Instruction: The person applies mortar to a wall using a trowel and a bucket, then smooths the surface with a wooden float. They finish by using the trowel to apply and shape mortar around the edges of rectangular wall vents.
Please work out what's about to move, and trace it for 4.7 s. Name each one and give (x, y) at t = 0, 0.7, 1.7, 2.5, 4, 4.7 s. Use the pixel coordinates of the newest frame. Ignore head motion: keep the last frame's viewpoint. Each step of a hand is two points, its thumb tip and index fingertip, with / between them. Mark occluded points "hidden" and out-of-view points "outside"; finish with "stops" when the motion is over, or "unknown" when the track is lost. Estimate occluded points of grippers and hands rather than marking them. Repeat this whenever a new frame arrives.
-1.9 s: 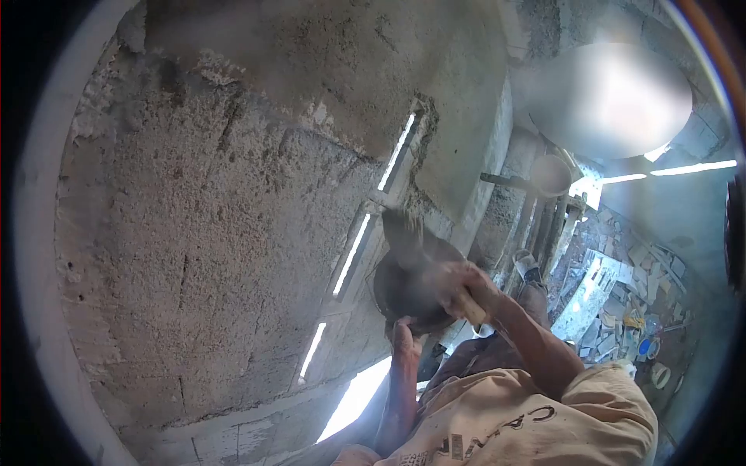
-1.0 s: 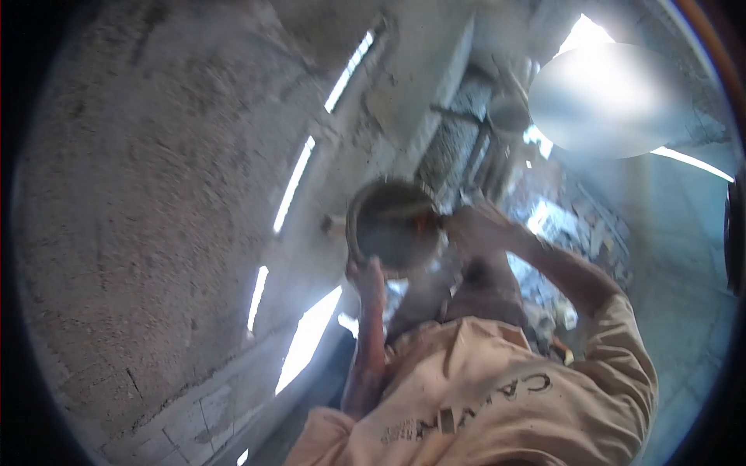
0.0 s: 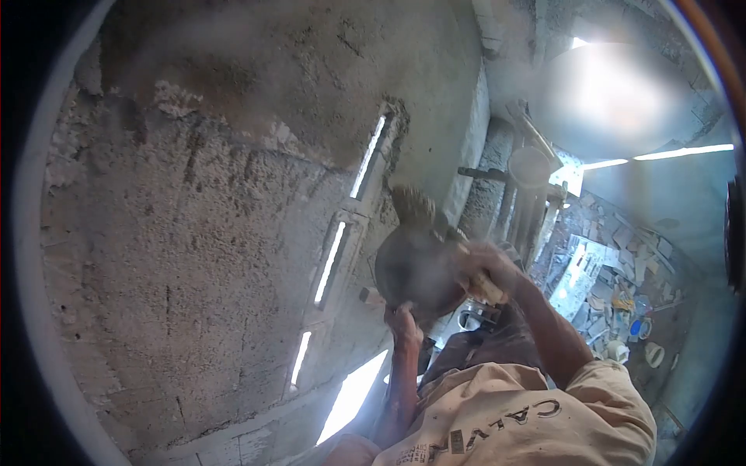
mortar-coated orange bucket: (420, 273) (383, 328) (440, 273) (362, 349) (419, 263) (357, 344)
wooden-handled trowel: (443, 239) (373, 242) (465, 293) (399, 4) (429, 280) (283, 14)
left hand: (409, 303)/(401, 293) (379, 367)/(367, 356) (422, 308)/(416, 297) (360, 381)/(351, 375) (402, 305)/(393, 295) (360, 381)/(355, 376)
right hand: (463, 260)/(451, 259) (404, 262)/(402, 258) (479, 305)/(470, 309) (323, 35)/(361, 5) (449, 289)/(438, 294) (285, 52)/(308, 47)

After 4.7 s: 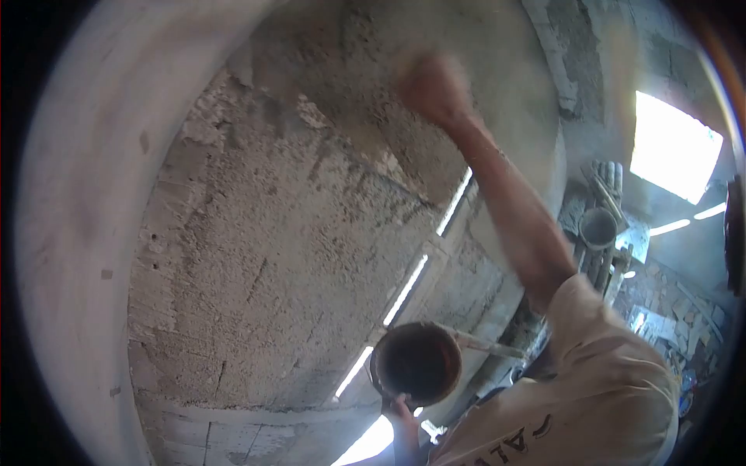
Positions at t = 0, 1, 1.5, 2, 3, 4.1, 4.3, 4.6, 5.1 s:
mortar-coated orange bucket: (415, 363) (507, 289) (495, 268) (498, 237) (566, 180) (472, 272) (496, 243) (542, 207) (580, 161)
wooden-handled trowel: (410, 70) (521, 313) (549, 91) (494, 79) (583, 174) (582, 23) (505, 61) (558, 185) (587, 177)
left hand: (407, 398)/(404, 393) (481, 321)/(476, 316) (480, 294)/(472, 286) (489, 263)/(481, 259) (549, 197)/(544, 188) (468, 300)/(460, 298) (492, 268)/(480, 265) (530, 220)/(522, 217) (565, 174)/(560, 170)
right hand: (412, 98)/(426, 97) (529, 329)/(522, 330) (561, 104)/(548, 103) (507, 83)/(510, 84) (591, 184)/(586, 189) (566, 22)/(568, 26) (510, 69)/(508, 67) (571, 194)/(569, 195) (594, 188)/(593, 189)

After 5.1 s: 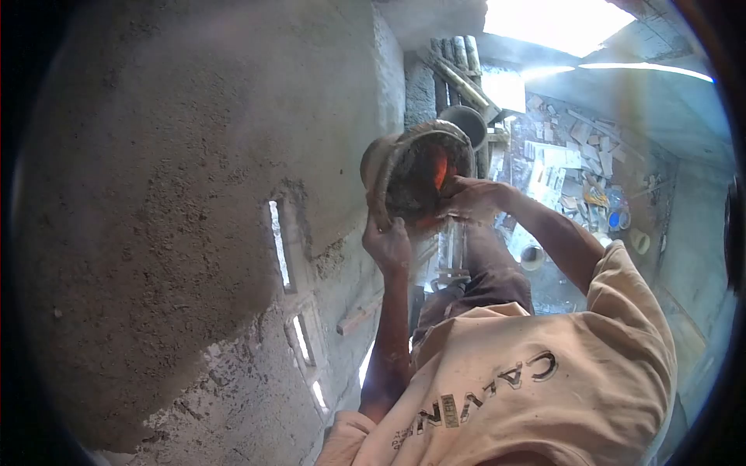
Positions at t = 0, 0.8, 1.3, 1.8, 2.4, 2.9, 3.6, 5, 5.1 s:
mortar-coated orange bucket: (417, 177) (365, 247) (352, 275) (370, 203) (361, 249) (344, 253) (333, 308) (402, 231) (386, 232)
wooden-handled trowel: (434, 196) outside (171, 39) (389, 208) (396, 251) (360, 288) hidden (423, 267) (408, 269)
left hand: (396, 222)/(388, 208) (362, 292)/(352, 282) (364, 317)/(347, 308) (358, 243)/(347, 229) (351, 290)/(326, 269) (343, 295)/(330, 281) (346, 331)/(335, 328) (386, 274)/(376, 263) (378, 277)/(364, 265)
right hand: (447, 219)/(446, 211) outside (178, 91)/(191, 79) (403, 222)/(407, 219) (414, 254)/(407, 244) (381, 311)/(369, 301) unknown

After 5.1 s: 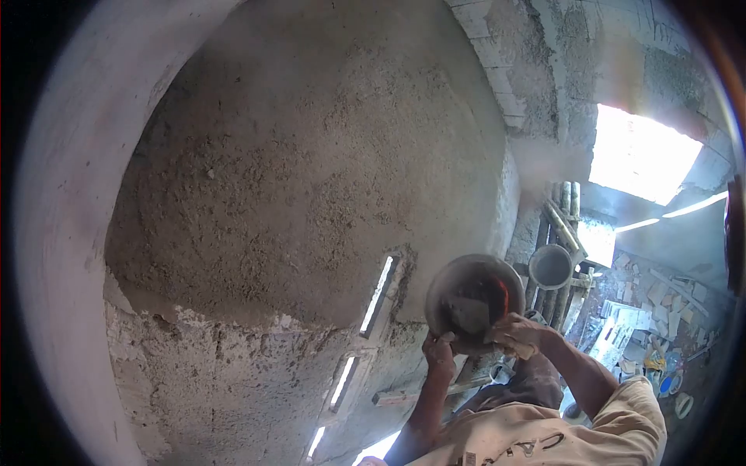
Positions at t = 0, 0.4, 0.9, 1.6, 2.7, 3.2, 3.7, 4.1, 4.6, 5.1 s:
mortar-coated orange bucket: (474, 303) (432, 289) (408, 344) (454, 322) (443, 323) (396, 373) (438, 367) (479, 344) (481, 341) (420, 357)
wooden-handled trowel: (485, 326) (443, 290) outside (463, 324) (445, 347) (524, 148) (454, 351) (487, 345) (483, 368) (443, 256)
left hand: (454, 336)/(447, 324) (417, 324)/(410, 314) (399, 376)/(390, 367) (431, 352)/(428, 345) (424, 358)/(415, 345) (387, 402)/(378, 395) (420, 392)/(414, 382) (448, 368)/(446, 356) (453, 369)/(450, 364) (405, 386)/(397, 377)
right hand: (493, 340)/(488, 343) (468, 301)/(463, 305) outside/(488, 4) (471, 340)/(472, 338) (459, 353)/(450, 362) (471, 173)/(481, 146) (475, 369)/(475, 367) (493, 369)/(494, 366) (491, 363)/(483, 365) (448, 297)/(430, 279)

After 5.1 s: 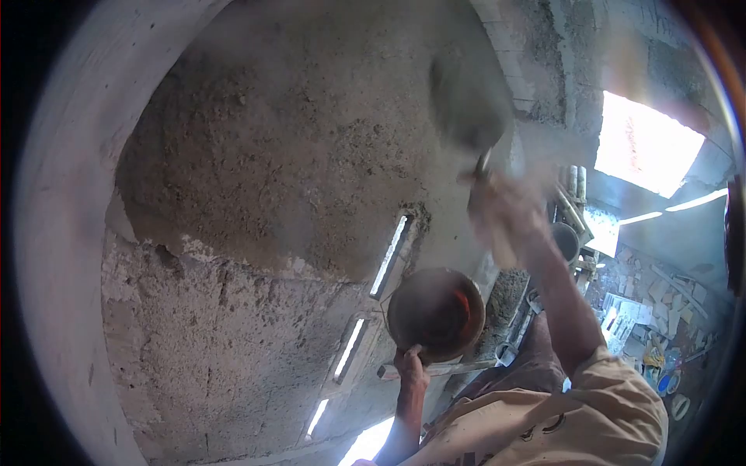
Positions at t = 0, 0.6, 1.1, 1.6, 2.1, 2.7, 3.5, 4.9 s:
mortar-coated orange bucket: (436, 315) (436, 345) (480, 322) (512, 314) (510, 312) (533, 329) hidden hidden
wooden-handled trowel: (480, 151) (452, 300) (503, 335) (542, 304) (551, 300) (557, 293) (553, 304) (567, 254)
left hand: (419, 345)/(411, 337) (424, 379)/(418, 372) (461, 342)/(460, 336) (500, 326)/(497, 324) (499, 322)/(495, 323) (520, 337)/(516, 334) (537, 352)/(536, 352) (513, 326)/(513, 330)
right hand: (488, 188)/(466, 181) (469, 320)/(468, 316) (503, 337)/(504, 340) (533, 294)/(535, 296) (538, 292)/(541, 294) (540, 287)/(542, 290) (536, 296)/(539, 299) (568, 203)/(574, 203)

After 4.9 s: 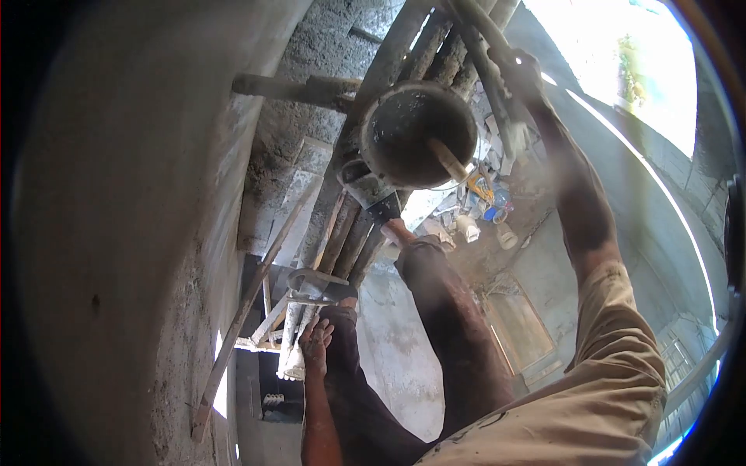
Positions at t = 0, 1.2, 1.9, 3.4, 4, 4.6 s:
long wooden float: (490, 58) (518, 108) (506, 156) hidden hidden hidden
left hand: (320, 326)/(318, 317) (322, 347)/(320, 335) (362, 337)/(371, 332) unknown
right hand: (495, 53)/(504, 57) (531, 99)/(528, 122) (521, 179)/(525, 170) unknown

